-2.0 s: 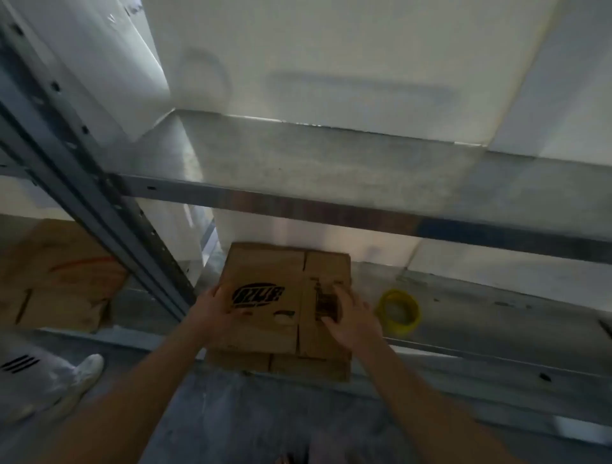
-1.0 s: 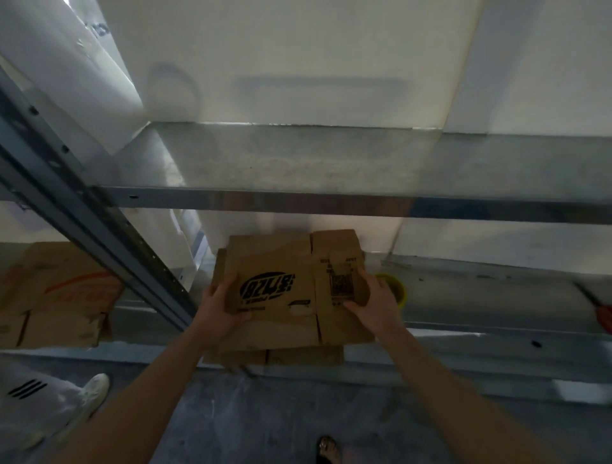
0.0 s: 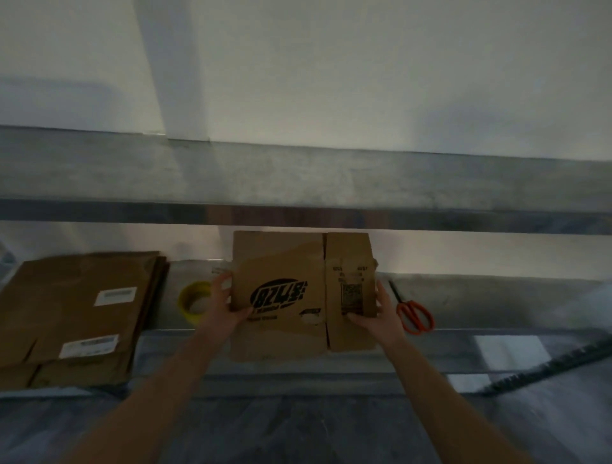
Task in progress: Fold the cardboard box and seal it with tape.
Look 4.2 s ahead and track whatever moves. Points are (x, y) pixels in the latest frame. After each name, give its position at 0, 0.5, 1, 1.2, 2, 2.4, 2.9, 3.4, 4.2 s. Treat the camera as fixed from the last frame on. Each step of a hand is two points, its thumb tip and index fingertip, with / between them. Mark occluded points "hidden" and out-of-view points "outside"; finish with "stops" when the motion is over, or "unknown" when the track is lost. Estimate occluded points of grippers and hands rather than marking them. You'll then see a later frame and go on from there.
brown cardboard box with black logo: (303, 294) (308, 301) (313, 296) (314, 299) (322, 295) (319, 294) (315, 293) (312, 295) (309, 299)
left hand: (252, 311)/(233, 273) (257, 305)/(243, 275) (279, 301)/(251, 271) (286, 316)/(266, 277) (287, 294)/(270, 257) (288, 310)/(280, 282) (288, 292)/(258, 243) (283, 300)/(276, 272) (284, 300)/(279, 274)
right hand: (345, 315)/(369, 281) (365, 294)/(369, 287) (363, 285)/(370, 279) (359, 278)/(353, 275) (340, 306)/(364, 263) (353, 304)/(359, 287) (351, 295)/(373, 252) (342, 291)/(347, 267) (333, 290)/(340, 263)

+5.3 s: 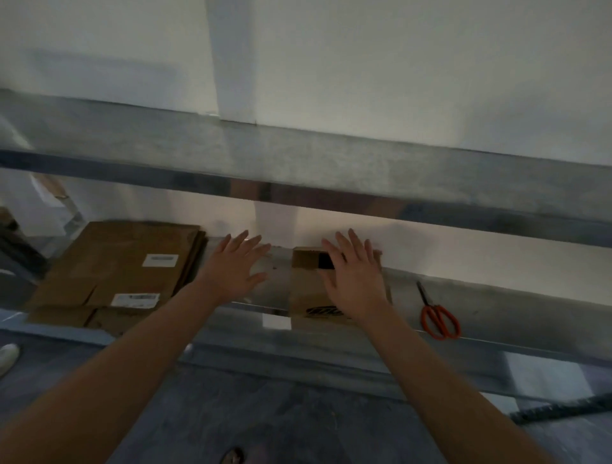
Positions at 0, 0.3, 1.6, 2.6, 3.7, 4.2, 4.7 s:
brown cardboard box with black logo: (320, 289) (320, 289) (320, 289) (320, 289) (336, 280) (336, 280) (343, 279)
yellow tape roll: (231, 275) (231, 275) (224, 252) (315, 258) (304, 258) (319, 249) (321, 251)
left hand: (271, 271)/(268, 242) (219, 283)/(225, 259) (231, 257)/(236, 239) (325, 264)/(323, 245) (320, 256)/(309, 242) (330, 254)/(325, 239) (334, 256)/(330, 240)
right hand: (322, 265)/(325, 236) (236, 303)/(245, 276) (263, 256)/(264, 260) (366, 259)/(366, 263) (358, 261)/(360, 268) (363, 264)/(365, 271) (377, 260)/(377, 264)

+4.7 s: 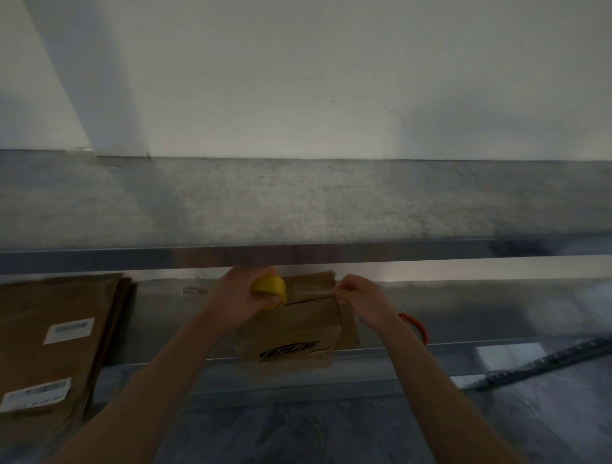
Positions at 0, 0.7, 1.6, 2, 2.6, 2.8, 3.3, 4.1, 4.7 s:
brown cardboard box with black logo: (295, 320) (295, 320) (299, 324) (297, 322) (286, 324) (285, 323) (280, 323) (278, 322) (276, 320)
yellow tape roll: (268, 291) (282, 292) (288, 291) (283, 290) (256, 296) (236, 291) (196, 306) (189, 328) (180, 324)
left hand: (281, 299)/(276, 275) (298, 296)/(294, 273) (304, 293)/(304, 272) (293, 300)/(290, 275) (266, 302)/(265, 275) (258, 301)/(256, 273) (213, 317)/(210, 294) (204, 320)/(202, 303) (199, 325)/(196, 307)
right hand: (333, 289)/(333, 295) (345, 294)/(345, 296) (344, 306)/(335, 292) (327, 307)/(335, 276) (309, 326)/(321, 272) (309, 325)/(321, 271) (308, 327)/(317, 274) (307, 328)/(317, 276) (300, 327)/(318, 281)

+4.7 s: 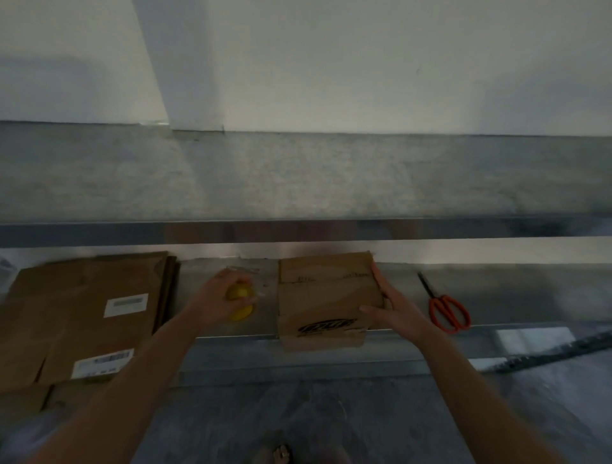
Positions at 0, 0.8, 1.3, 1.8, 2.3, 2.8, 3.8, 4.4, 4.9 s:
yellow tape roll: (238, 300) (255, 308) (250, 308) (230, 309) (227, 300) (229, 297) (232, 298) (231, 303) (238, 322)
red-handled scissors: (444, 306) (439, 301) (439, 314) (367, 342) (274, 350) (274, 338) (280, 351) (424, 311) (416, 303)
left hand: (255, 302)/(252, 285) (272, 304)/(269, 293) (270, 301)/(263, 290) (251, 308)/(246, 292) (248, 296)/(248, 283) (251, 294)/(248, 281) (253, 294)/(250, 284) (254, 300)/(248, 285) (260, 314)/(252, 303)
right hand: (356, 305)/(370, 261) (441, 311)/(446, 300) (441, 324)/(446, 328) (360, 359)/(372, 341) (260, 352)/(272, 356) (267, 334)/(266, 345) (269, 350)/(285, 353) (421, 314)/(435, 317) (417, 310)/(424, 299)

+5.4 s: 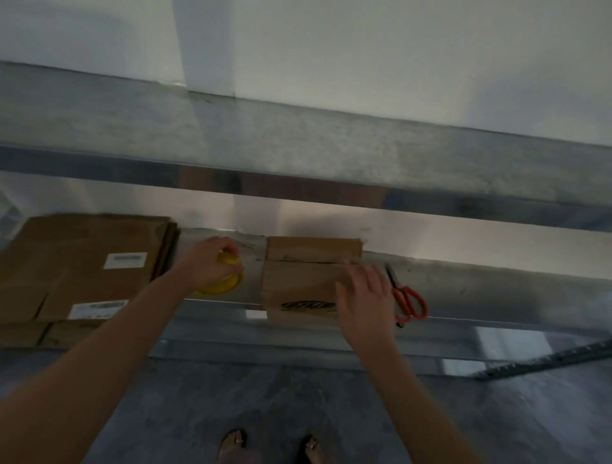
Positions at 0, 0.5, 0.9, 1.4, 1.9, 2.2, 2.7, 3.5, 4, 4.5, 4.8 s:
yellow tape roll: (222, 272) (223, 266) (224, 263) (200, 253) (204, 254) (198, 265) (199, 277) (196, 279) (201, 276) stops
left hand: (244, 269)/(240, 253) (243, 259)/(239, 247) (243, 250)/(242, 249) (216, 248)/(216, 245) (218, 266)/(217, 253) (210, 277)/(211, 264) (204, 294)/(208, 270) (197, 300)/(198, 286) (193, 298)/(203, 276) (210, 290)/(219, 266) (261, 271)/(266, 243)
right hand: (342, 282)/(348, 264) (263, 265)/(283, 242) (261, 258)/(275, 245) (266, 257)/(277, 248) (258, 267)/(273, 247) (209, 273)/(223, 265) (219, 289)/(221, 293) (219, 312)/(217, 316) (234, 307)/(230, 318) (226, 314)/(234, 295) (281, 284)/(290, 254)

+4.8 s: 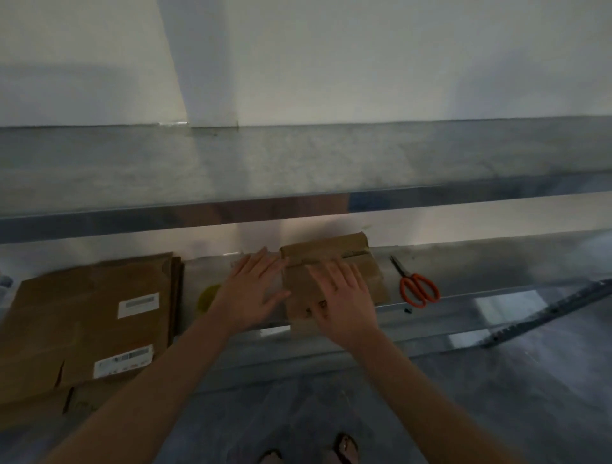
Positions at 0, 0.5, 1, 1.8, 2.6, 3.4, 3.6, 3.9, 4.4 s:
brown cardboard box with black logo: (331, 276) (337, 283) (339, 288) (335, 299) (333, 283) stops
yellow tape roll: (208, 299) (208, 299) (208, 299) (208, 299) (208, 299) (208, 299) (208, 299) (208, 299) (216, 343)
left hand: (288, 287)/(283, 259) (328, 288)/(302, 265) (335, 277)/(323, 261) (348, 325)/(307, 297) (348, 322)/(316, 278) (219, 336)/(216, 300) (216, 334)/(219, 307) (207, 329)/(217, 321) (222, 351)/(226, 330)
right hand: (310, 296)/(311, 266) (362, 269)/(363, 245) (356, 274)/(348, 254) (350, 304)/(359, 273) (352, 321)/(351, 266) (240, 334)/(245, 301) (250, 331)/(265, 313) (258, 326)/(260, 328) (254, 332)/(258, 337)

